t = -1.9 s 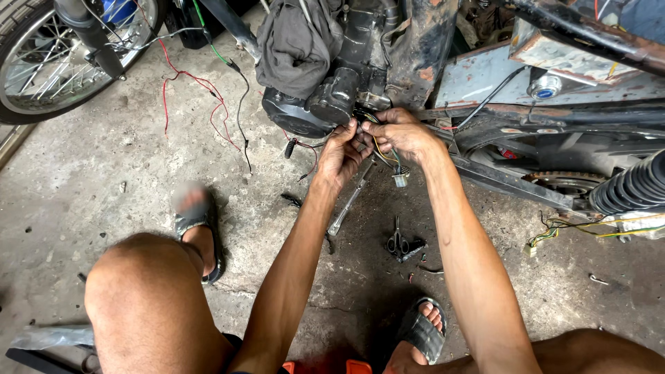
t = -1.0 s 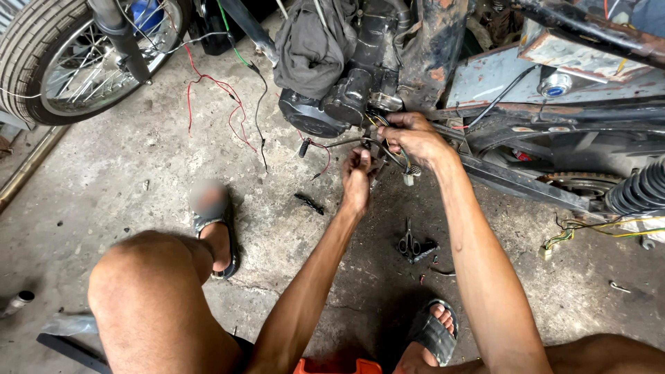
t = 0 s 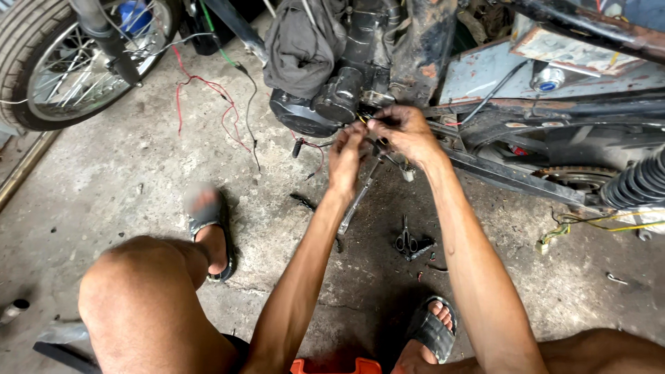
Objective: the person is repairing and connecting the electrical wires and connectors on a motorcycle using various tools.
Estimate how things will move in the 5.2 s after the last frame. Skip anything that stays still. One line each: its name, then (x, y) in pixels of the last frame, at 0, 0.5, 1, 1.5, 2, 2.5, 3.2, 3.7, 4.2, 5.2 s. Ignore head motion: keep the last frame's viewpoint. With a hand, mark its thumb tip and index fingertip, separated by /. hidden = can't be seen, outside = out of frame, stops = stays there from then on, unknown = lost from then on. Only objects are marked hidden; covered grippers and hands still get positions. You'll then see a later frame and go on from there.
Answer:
left hand: (364, 136)/(370, 135) (364, 117)/(364, 125) (365, 122)/(367, 121) (360, 122)/(363, 125) (364, 127)/(362, 126) (360, 126)/(360, 123) (361, 117)/(359, 125) (364, 117)/(361, 126) (366, 127)/(362, 134) (365, 116)/(364, 126)

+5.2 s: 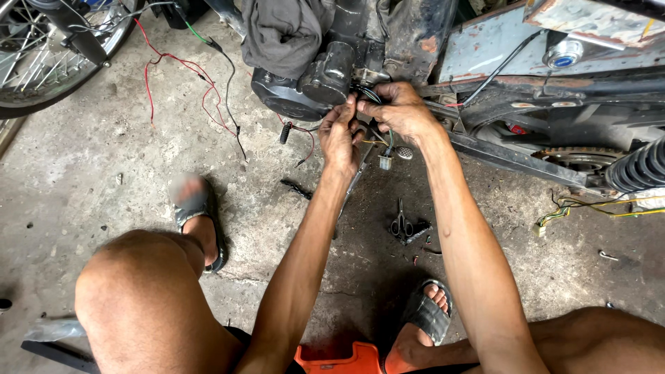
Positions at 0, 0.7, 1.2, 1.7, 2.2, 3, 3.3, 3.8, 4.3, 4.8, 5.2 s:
left hand: (356, 97)/(356, 108) (348, 110)/(343, 107) (333, 146)/(336, 147) (297, 194)/(298, 189) (376, 129)/(365, 125) (353, 101)/(355, 108) (350, 103)/(352, 109) (350, 107)/(351, 117) (352, 104)/(354, 111) stops
right hand: (355, 105)/(359, 104) (362, 106)/(361, 104) (361, 106)/(360, 104) (367, 103)/(364, 104) (364, 117)/(365, 105) (352, 113)/(363, 96) (360, 112)/(363, 103) stops

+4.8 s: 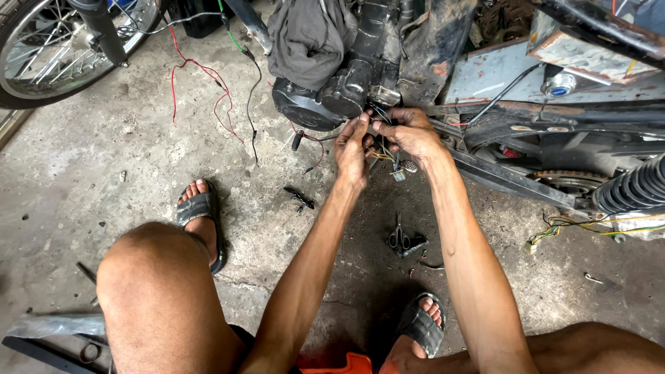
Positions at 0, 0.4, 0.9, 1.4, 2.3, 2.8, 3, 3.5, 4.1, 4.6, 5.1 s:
multicolored wire bundle with white connector: (384, 150) (382, 151) (375, 151) (375, 150) (372, 142) (376, 138) (367, 147) (375, 143) (377, 147) (375, 146) (389, 143)
left hand: (368, 115)/(372, 119) (365, 119)/(368, 123) (369, 129)/(368, 134) (373, 137)/(368, 139) (357, 140)/(356, 139) (371, 144)/(370, 150) (345, 151)/(355, 159) (340, 177)/(347, 181) (322, 206)/(314, 194) (348, 147)/(351, 147) (375, 111)/(380, 117)
right hand: (372, 126)/(374, 122) (373, 126)/(375, 123) (370, 130)/(370, 123) (376, 123)/(371, 121) (383, 140)/(380, 137) (377, 155)/(378, 148) (376, 147)/(375, 143) (374, 160)/(374, 150) (385, 125)/(380, 122) stops

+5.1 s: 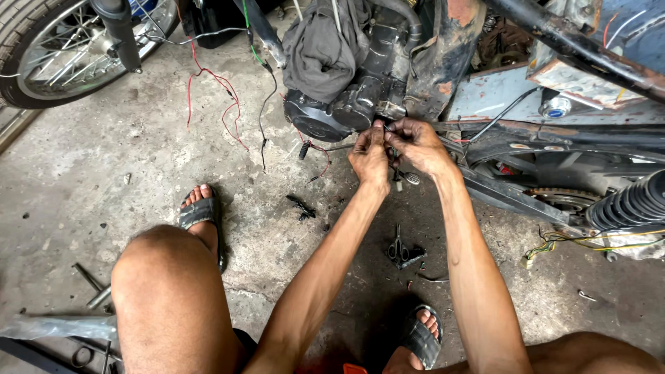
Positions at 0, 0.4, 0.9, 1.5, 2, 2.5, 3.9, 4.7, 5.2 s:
multicolored wire bundle with white connector: (393, 156) (392, 159) (388, 155) (392, 154) (392, 156) (393, 156) (387, 156) (377, 148) (375, 142)
left hand: (381, 125)/(385, 131) (378, 132)/(387, 136) (371, 135)/(378, 131) (378, 127)/(380, 128) (375, 128)/(377, 128) (378, 125)/(375, 129) (372, 135)/(376, 134) (384, 153)/(383, 150) (376, 147)/(380, 147)
right hand: (385, 137)/(384, 134) (387, 136)/(387, 134) (386, 135)/(385, 134) (388, 136)/(385, 133) (389, 132)/(385, 129) (383, 129)/(381, 128) (381, 132)/(378, 125) (375, 127)/(376, 123) (381, 137)/(379, 134)

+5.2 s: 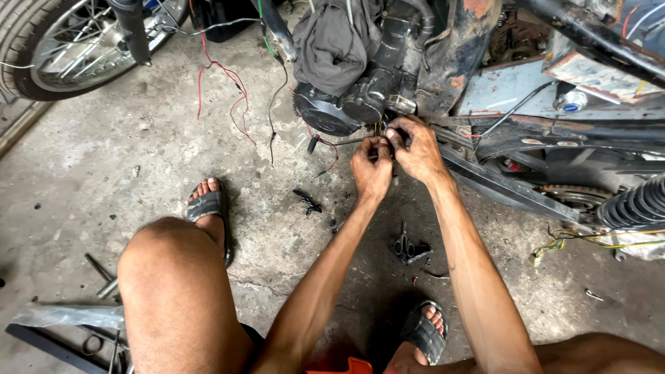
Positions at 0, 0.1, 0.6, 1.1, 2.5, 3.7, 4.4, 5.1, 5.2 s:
multicolored wire bundle with white connector: (382, 136) (384, 134) (392, 152) stops
left hand: (384, 141)/(387, 141) (384, 140)/(388, 141) (382, 123)/(387, 127) (396, 121)/(391, 125) (384, 129)/(388, 122) (382, 124)/(385, 132) (383, 124)/(383, 129) (381, 129)/(385, 132) (380, 131)/(382, 134)

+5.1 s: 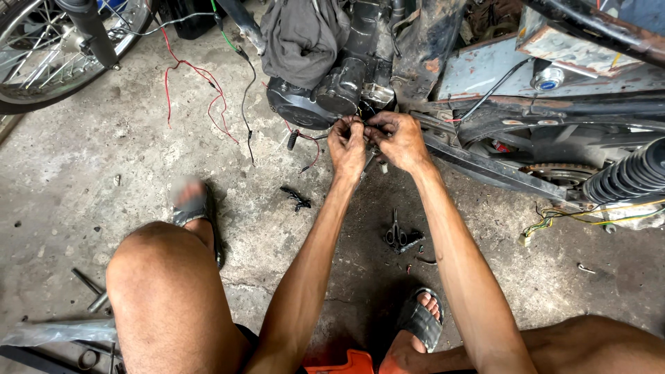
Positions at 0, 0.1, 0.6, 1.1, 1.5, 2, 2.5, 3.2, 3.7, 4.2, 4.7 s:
left hand: (360, 120)/(364, 123) (358, 122)/(362, 124) (376, 141)/(372, 140) (360, 121)/(365, 117) (370, 114)/(355, 117) (367, 121)/(360, 117) (357, 118)/(351, 118) (359, 132)/(358, 134) (359, 160)/(357, 151) (319, 190)/(315, 192) (331, 187)/(325, 186)
right hand: (369, 133)/(364, 126) (367, 132)/(365, 126) (373, 124)/(368, 120) (372, 128)/(366, 128) (373, 127)/(372, 120) (386, 134)/(377, 107) (389, 146)/(376, 114) (379, 134)/(373, 124) (384, 133)/(375, 122) (392, 127)/(389, 101) (393, 128)/(386, 112)

